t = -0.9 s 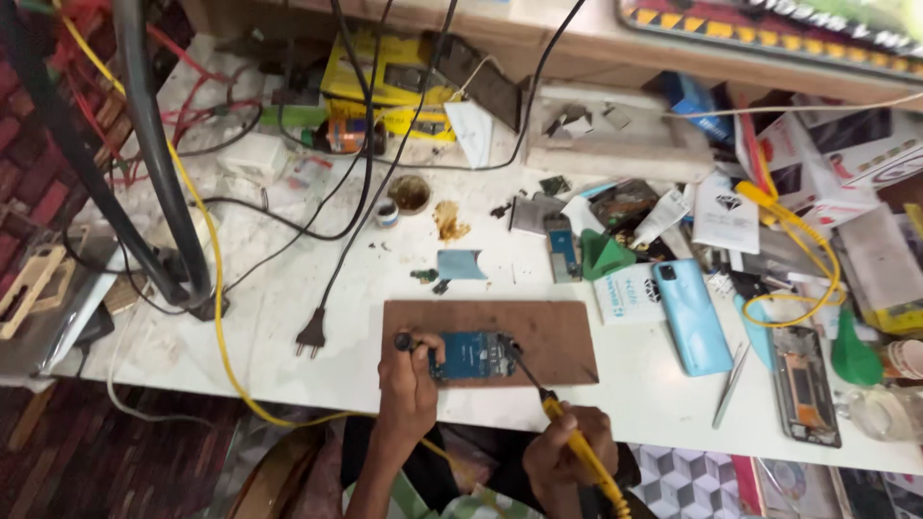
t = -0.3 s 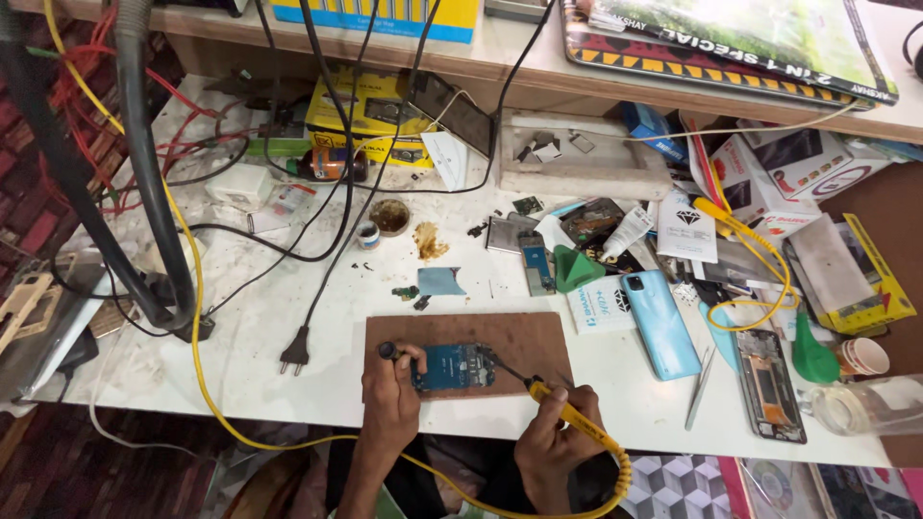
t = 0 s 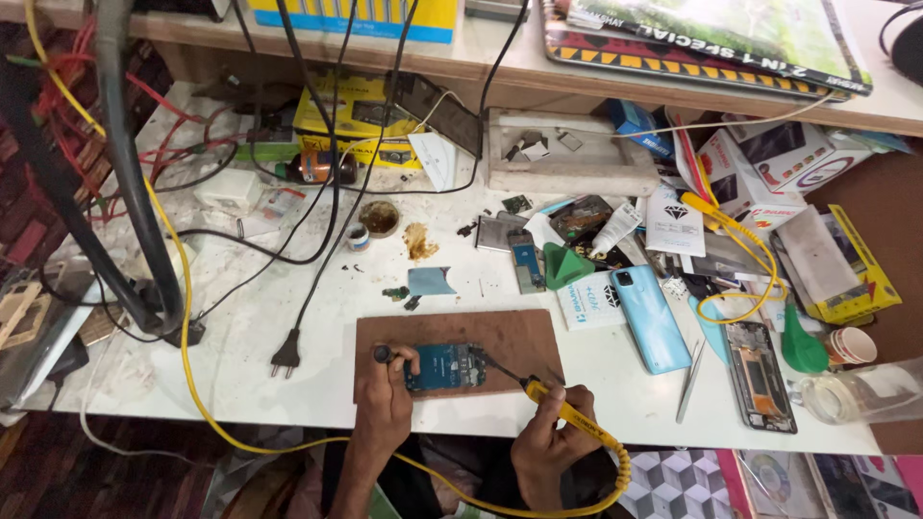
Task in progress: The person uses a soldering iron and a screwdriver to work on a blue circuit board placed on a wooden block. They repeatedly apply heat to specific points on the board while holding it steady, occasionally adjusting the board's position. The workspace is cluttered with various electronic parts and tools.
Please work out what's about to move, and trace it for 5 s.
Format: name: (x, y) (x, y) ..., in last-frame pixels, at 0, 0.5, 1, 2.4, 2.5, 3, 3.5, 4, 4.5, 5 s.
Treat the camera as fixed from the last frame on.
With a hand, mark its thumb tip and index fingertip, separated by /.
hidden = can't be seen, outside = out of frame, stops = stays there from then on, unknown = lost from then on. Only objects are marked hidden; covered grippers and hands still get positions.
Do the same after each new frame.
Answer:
yellow soldering iron: (552, 404) (588, 335) (522, 254) (495, 265) (498, 259) (499, 254) (504, 256) (501, 258) stops
right hand: (560, 387)/(550, 394) (596, 340)/(587, 331) (519, 255)/(516, 243) (492, 263)/(488, 256) (492, 260)/(490, 250) (491, 253)/(489, 245) (499, 252)/(495, 246) (493, 257)/(490, 250) stops

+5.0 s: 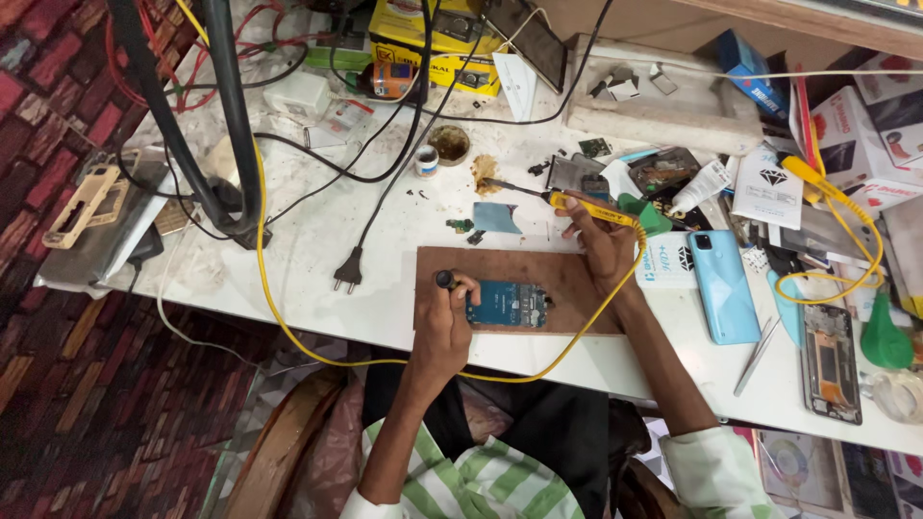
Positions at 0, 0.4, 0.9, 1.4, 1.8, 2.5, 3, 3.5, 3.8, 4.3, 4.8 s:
yellow soldering iron: (574, 205) (610, 205) (665, 366) (652, 362) (643, 365) (633, 360) (622, 352) (608, 356) (606, 357) (619, 354) (601, 337)
black and green screwdriver: (450, 283) (456, 283) (482, 279) (481, 270) (473, 260) (459, 265) (458, 290) (461, 291) (478, 274) stops
brown wooden block: (518, 290) (518, 290) (518, 290) (518, 290) (518, 290) (518, 290) (518, 290) (518, 290) (518, 290) (532, 291) (533, 272)
left hand: (461, 284)/(469, 284) (461, 280)/(469, 283) (461, 279)/(468, 281) (460, 278)/(469, 281) (459, 278)/(467, 280) (462, 279)/(471, 282) (452, 294)/(474, 290) (418, 325)/(454, 295) (436, 333)/(450, 278) (435, 326)/(445, 265) (606, 361)/(635, 312)
right hand: (571, 203)/(565, 195) (612, 205)/(607, 190) (696, 361)/(672, 363) (676, 357)/(657, 363) (674, 362)/(652, 370) (660, 358)/(641, 368) (643, 341)/(632, 359) (625, 343)/(615, 366) (622, 346)/(615, 369) (629, 339)/(625, 369) (571, 318)/(590, 303)

